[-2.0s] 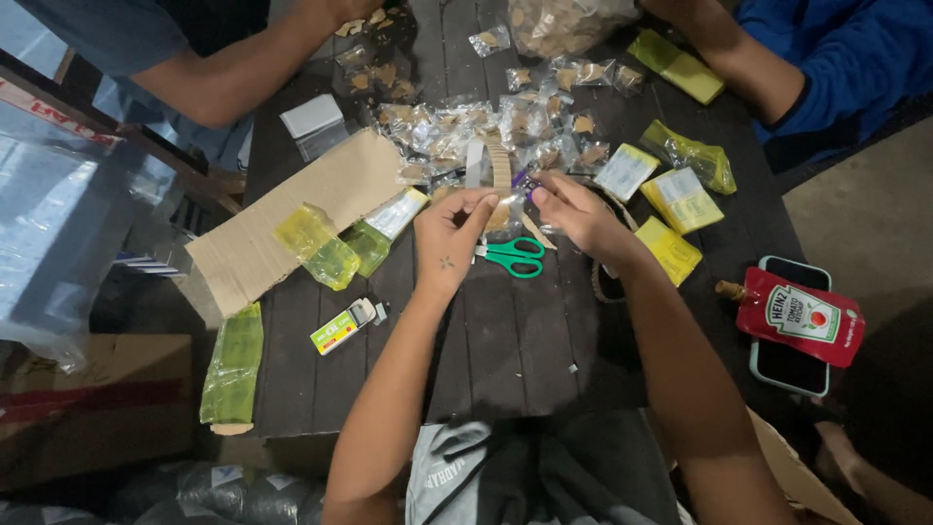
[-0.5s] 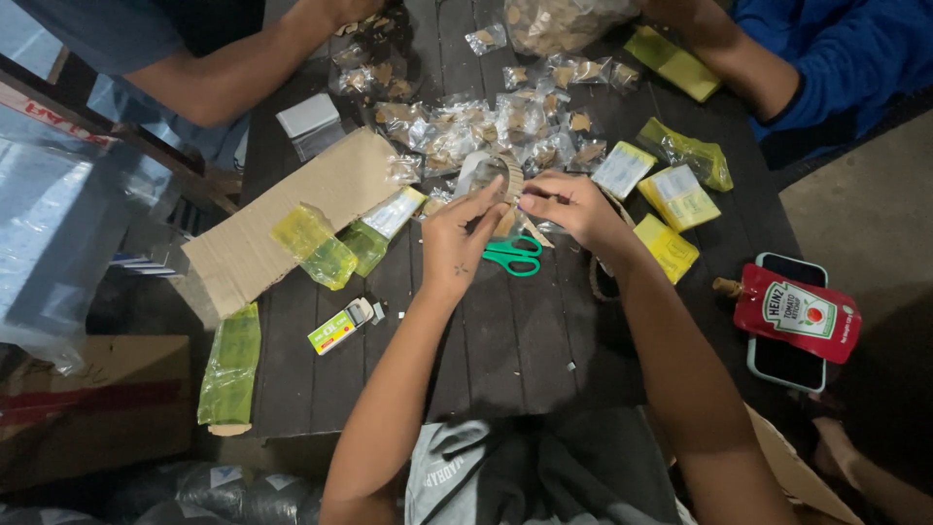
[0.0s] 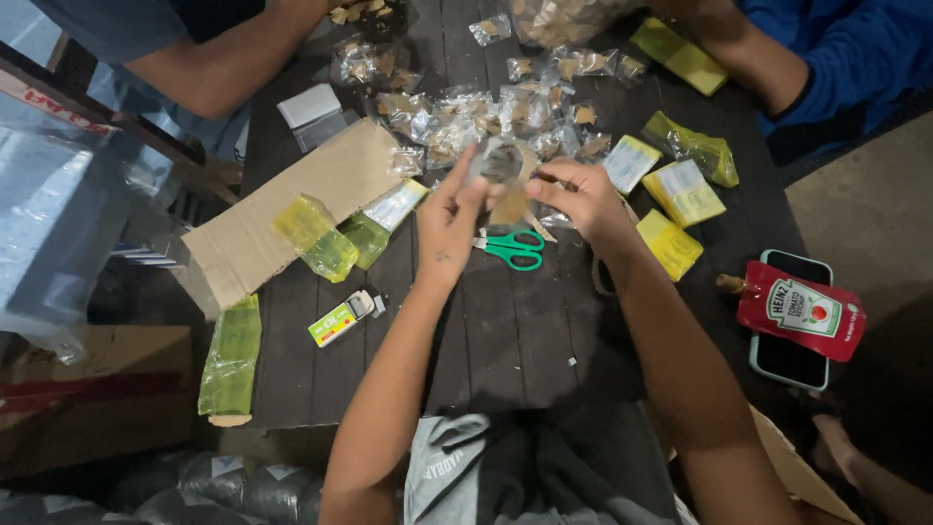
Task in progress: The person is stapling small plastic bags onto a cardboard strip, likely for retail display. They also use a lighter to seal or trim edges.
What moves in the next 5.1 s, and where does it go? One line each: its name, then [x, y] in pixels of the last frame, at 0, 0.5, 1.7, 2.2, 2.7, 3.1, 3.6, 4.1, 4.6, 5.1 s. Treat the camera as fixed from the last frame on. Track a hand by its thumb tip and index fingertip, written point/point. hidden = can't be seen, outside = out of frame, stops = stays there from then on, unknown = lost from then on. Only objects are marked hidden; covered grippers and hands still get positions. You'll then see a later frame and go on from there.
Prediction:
corrugated cardboard strip with attached packets: [525, 166] [528, 161] [454, 155] [473, 158] [482, 163] [485, 163] [484, 165] [481, 158] stops
small purple stapler: [546, 182] [554, 176] [520, 234] stops
left hand: [484, 188]/[474, 153] [458, 172]/[479, 160] [452, 172]/[432, 134] [469, 180]/[455, 144] [482, 181]/[474, 145] [482, 185]/[478, 153] [479, 185]/[477, 156] [476, 186]/[480, 162] [486, 185]/[499, 173] [480, 183]/[498, 165]
right hand: [527, 192]/[526, 189] [529, 186]/[533, 191] [510, 210]/[516, 199] [533, 200]/[518, 200] [526, 185]/[519, 174] [537, 175]/[527, 157] [532, 174]/[532, 155] [561, 157]/[536, 148] [572, 162]/[543, 171] [564, 149]/[603, 100]

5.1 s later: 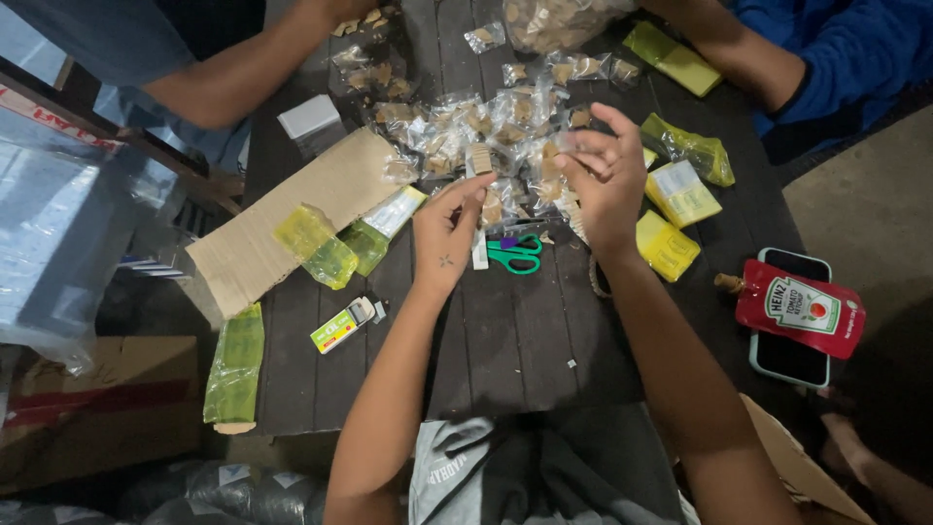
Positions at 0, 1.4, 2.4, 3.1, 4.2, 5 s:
corrugated cardboard strip with attached packets: [481, 163] [507, 171] [506, 171] [509, 174] [513, 171] [516, 170]
small clear bag of brown pieces: [555, 166] [519, 203] [511, 211] stops
left hand: [476, 191]/[493, 173] [489, 203]/[482, 155] [492, 203]/[482, 158] [502, 208]/[490, 164] [481, 190]/[500, 177] [494, 200]/[503, 186]
right hand: [558, 155]/[595, 107] [522, 186]/[527, 169] [520, 189]/[522, 181] [521, 189]/[520, 181] [514, 195]/[515, 187] [511, 194]/[516, 193]

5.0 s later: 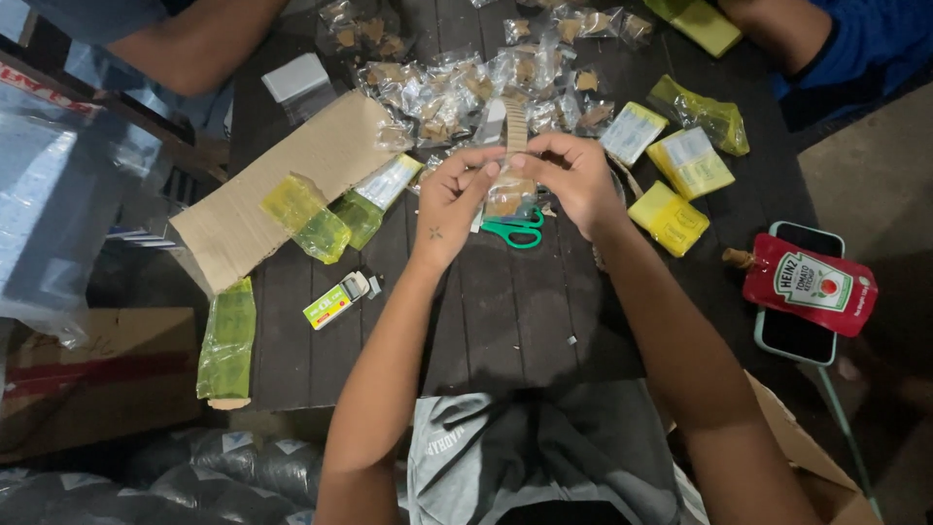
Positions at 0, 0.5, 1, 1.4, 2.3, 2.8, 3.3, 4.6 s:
corrugated cardboard strip with attached packets: [516, 134] [535, 119] [544, 114] stops
small clear bag of brown pieces: [509, 182] [524, 166] [531, 163] [536, 161] stops
left hand: [492, 167]/[502, 152] [525, 191]/[517, 153] [529, 199]/[519, 157] [525, 207]/[528, 157] [531, 206]/[534, 162] [531, 202]/[531, 161] [527, 202]/[519, 163] [530, 207]/[532, 170]
right hand: [511, 160]/[516, 160] [532, 142]/[537, 152] [537, 133]/[543, 144] [544, 133]/[541, 148] [540, 137]/[537, 145] [540, 137]/[540, 148] [535, 133]/[540, 139] [546, 132]/[543, 142]

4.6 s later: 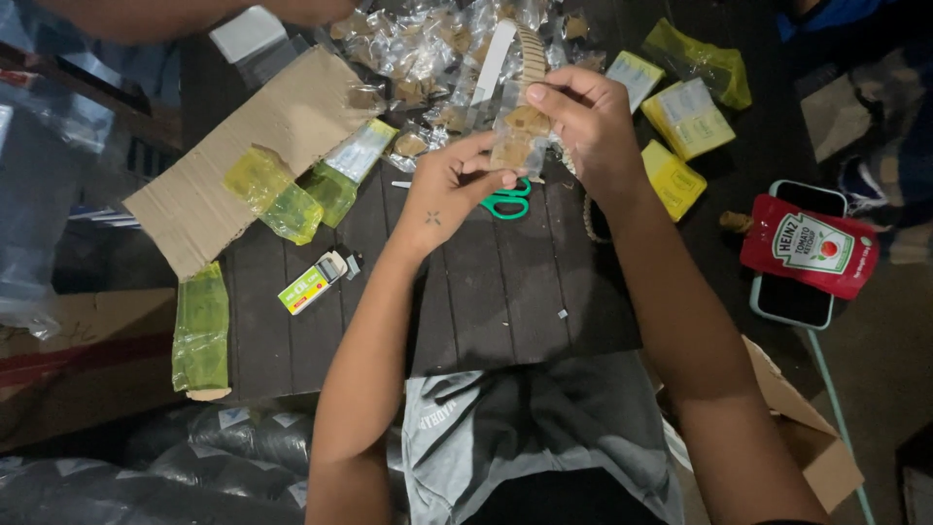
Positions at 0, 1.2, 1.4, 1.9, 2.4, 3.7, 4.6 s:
corrugated cardboard strip with attached packets: [532, 66] [527, 74] [525, 75] [519, 77] [506, 84] [501, 87] [486, 95]
small clear bag of brown pieces: [523, 122] [522, 130] [519, 132] [513, 136] [503, 141] [501, 138] [489, 159]
left hand: [515, 177]/[516, 134] [514, 179]/[505, 129] [508, 168]/[510, 133] [513, 177]/[503, 124] [496, 153]/[494, 121] [502, 157]/[480, 95] [473, 132]/[480, 129]
right hand: [530, 91]/[527, 102] [528, 99]/[522, 106] [525, 99]/[523, 110] [519, 103]/[519, 114] [507, 112]/[512, 127] [510, 109]/[516, 113] [492, 131]/[497, 79]

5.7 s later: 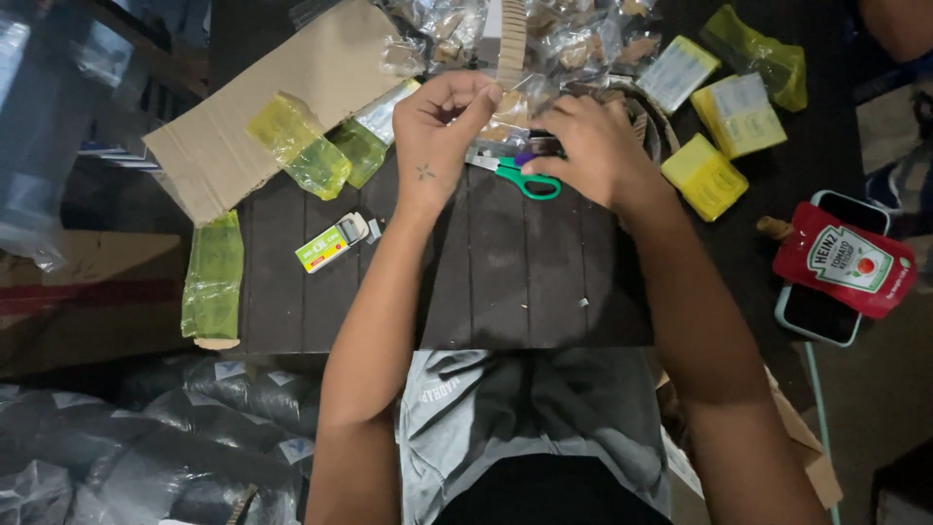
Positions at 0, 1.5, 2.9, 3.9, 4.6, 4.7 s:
corrugated cardboard strip with attached packets: [512, 51] [560, 67] [456, 33] [466, 39] [493, 39] [489, 39]
small purple stapler: [535, 153] [563, 118] [539, 184] stops
small clear bag of brown pieces: [507, 112] [518, 130] [491, 83] [497, 105] [510, 113] [505, 113]
small clear bag of brown pieces: hidden hidden hidden hidden [561, 115] [586, 89]
left hand: [490, 88]/[495, 89] [521, 114]/[521, 109] [443, 79]/[434, 8] [474, 84]/[462, 43] [494, 95]/[496, 57] [487, 91]/[494, 56]
right hand: [525, 168]/[530, 120] [535, 134]/[563, 126] [520, 144]/[498, 131] [500, 161]/[498, 149] [567, 110]/[539, 102] [601, 90]/[566, 77]

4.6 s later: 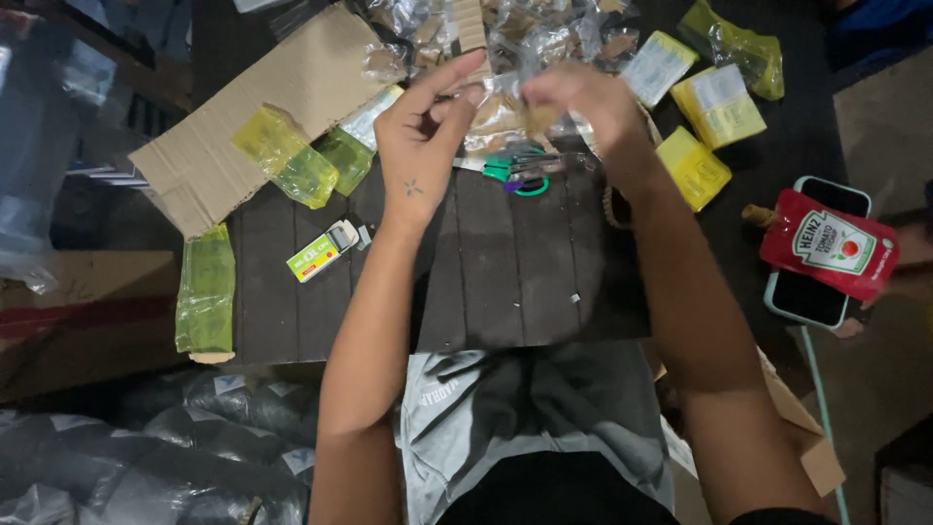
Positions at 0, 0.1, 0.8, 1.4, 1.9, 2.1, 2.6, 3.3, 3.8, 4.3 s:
corrugated cardboard strip with attached packets: [472, 39] [468, 40] [521, 53] [515, 47] [516, 41] [520, 38] [520, 35] [519, 36] [550, 36] [598, 23]
small clear bag of brown pieces: [544, 112] [567, 85] [531, 121] [533, 133] [522, 128] [529, 126] [527, 126] [522, 130] [539, 119] [558, 99]
left hand: [476, 95]/[476, 57] [469, 92]/[474, 56] [507, 117]/[499, 52] [519, 126]/[501, 63] [528, 125]/[516, 76] [529, 127]/[515, 77] [514, 117]/[505, 68] [510, 119]/[506, 73] [525, 122]/[519, 67] [534, 142]/[537, 101]
right hand: [549, 106]/[521, 101] [581, 85]/[546, 75] [539, 93]/[540, 81] [524, 103]/[538, 81] [525, 100]/[530, 88] [529, 96]/[534, 84] [530, 92]/[534, 88] [523, 100]/[527, 86] [539, 88]/[536, 89] [584, 57]/[580, 60]

